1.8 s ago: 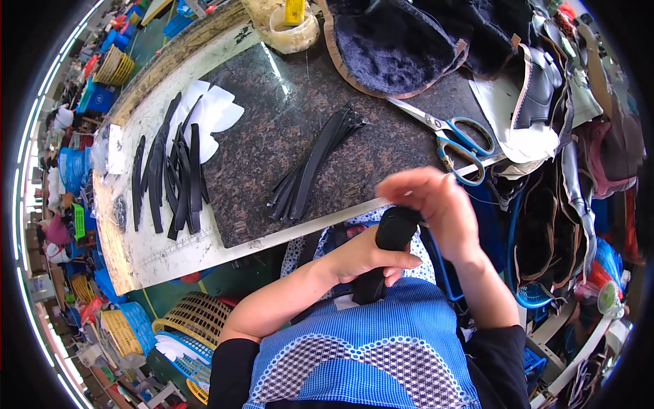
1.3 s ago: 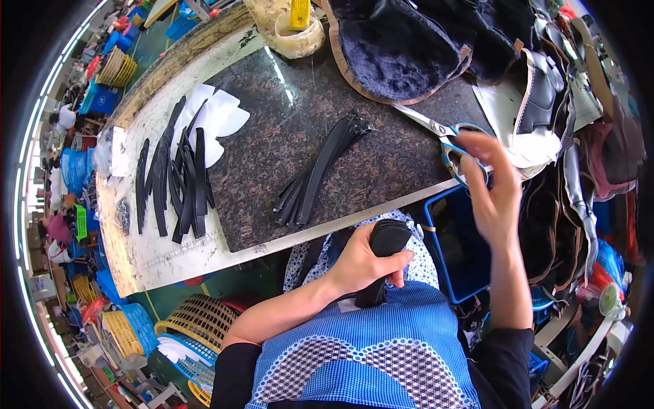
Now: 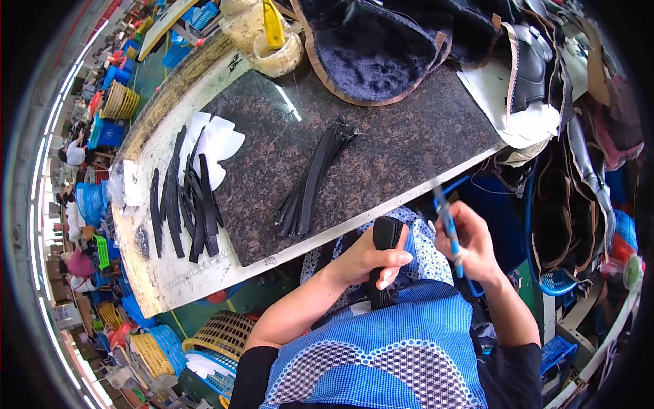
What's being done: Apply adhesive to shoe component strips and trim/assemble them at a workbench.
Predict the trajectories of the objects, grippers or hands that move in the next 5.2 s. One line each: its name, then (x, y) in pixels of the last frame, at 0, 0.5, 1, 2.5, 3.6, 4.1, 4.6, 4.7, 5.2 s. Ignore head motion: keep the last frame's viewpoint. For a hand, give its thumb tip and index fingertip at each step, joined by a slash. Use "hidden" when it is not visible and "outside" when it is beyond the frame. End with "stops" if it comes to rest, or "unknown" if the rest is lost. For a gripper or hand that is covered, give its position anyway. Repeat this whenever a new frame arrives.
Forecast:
blue-handled scissors: (447, 220) (453, 208) (437, 243) (484, 273) (457, 133) stops
yellow glue brush: (273, 26) (273, 26) (273, 26) (273, 26) (273, 26) (277, 8) (276, 18) (249, 50) (224, 125)
bundle of black strips: (384, 256) (396, 253) (397, 253) (437, 256) (246, 152) (248, 160) (243, 165) stops
left hand: (409, 256)/(395, 258) (408, 231)/(414, 230) (399, 221)/(413, 224) (451, 220)/(462, 240) (258, 149)/(237, 134) (255, 176)/(239, 172) (249, 179)/(235, 176) stops
right hand: (431, 251)/(438, 229) (419, 232)/(439, 215) (413, 279)/(438, 239) (466, 275)/(474, 269) (300, 15)/outside outside outside/(277, 6) (242, 36)/(247, 39) (226, 122)/(217, 119)

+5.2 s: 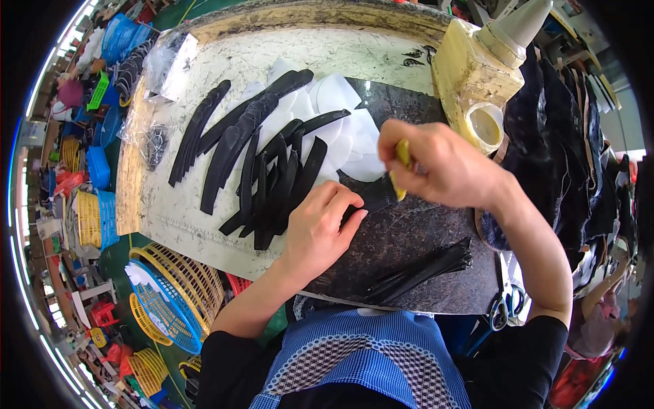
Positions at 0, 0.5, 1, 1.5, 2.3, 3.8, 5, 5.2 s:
yellow glue brush: (401, 167) (430, 151) (402, 165) (432, 153) (506, 160) (408, 161) (438, 137) (518, 112)
bundle of black strips: (366, 200) (370, 203) (364, 206) (367, 205) (340, 212) (365, 201) (365, 199) (362, 206)
left hand: (358, 212)/(356, 204) (356, 215)/(349, 202) (345, 221)/(344, 204) (344, 227)/(338, 216) (314, 224)/(307, 210) (346, 221)/(343, 209) (340, 225)/(334, 206) (345, 226)/(339, 213)
right hand: (404, 165)/(399, 153) (423, 152)/(422, 140) (404, 161)/(400, 150) (427, 147)/(428, 138) (511, 141)/(510, 133) (411, 154)/(407, 144) (435, 131)/(436, 121) (530, 97)/(527, 90)

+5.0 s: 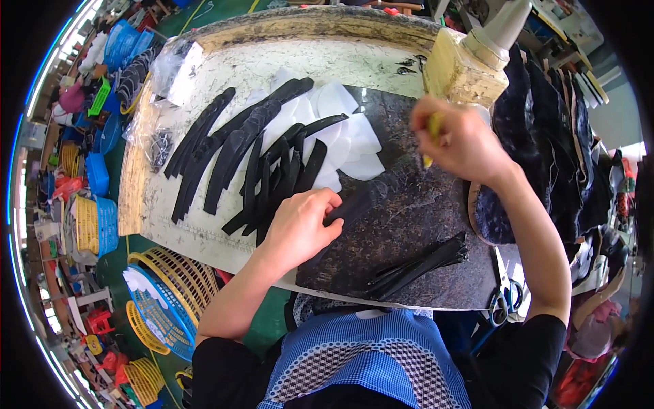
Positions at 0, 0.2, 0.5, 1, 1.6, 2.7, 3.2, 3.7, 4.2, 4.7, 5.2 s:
yellow glue brush: (432, 138) (505, 111) (535, 137) (494, 117) (473, 133) stops
bundle of black strips: (366, 197) (368, 201) (310, 188) (198, 170) stops
bundle of black strips: (419, 266) (419, 266) (419, 266) (419, 266) (429, 253) (431, 254) (431, 256) (408, 251) (347, 243) (344, 237) (383, 251)
left hand: (341, 224)/(336, 206) (346, 224)/(341, 212) (286, 215)/(280, 196) (326, 226)/(329, 208) (431, 262)/(427, 251) (421, 263)/(426, 238) (427, 271)/(428, 260) (424, 259)/(423, 260) (351, 205)/(344, 246) (343, 202)/(340, 240) (389, 252)/(400, 237)
right hand: (430, 132)/(431, 122) (517, 97)/(514, 91) (566, 124)/(553, 116) (502, 95)/(499, 95) (515, 185)/(512, 174) (460, 265)/(463, 252) (452, 273)/(457, 262) (465, 265)/(460, 257) (443, 266)/(435, 262) (464, 259)/(460, 255) (449, 260)/(448, 246)

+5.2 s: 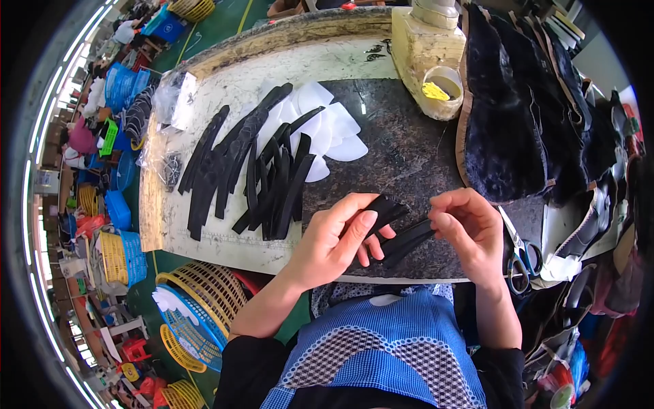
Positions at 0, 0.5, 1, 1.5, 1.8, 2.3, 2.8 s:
bundle of black strips: (370, 219) (369, 227) (368, 230) (363, 221) (357, 203) (361, 194) (363, 198)
left hand: (371, 216)/(384, 203) (389, 226)/(390, 205) (384, 230)/(388, 221) (381, 223)/(386, 216) (375, 208)/(380, 206) (376, 198)/(381, 201) (380, 201)/(386, 199)
right hand: (438, 217)/(436, 204) (407, 217)/(410, 205) (404, 217)/(406, 212) (397, 214)/(399, 203) (401, 194)/(401, 186) (400, 187)/(405, 177) (404, 196)/(402, 184)

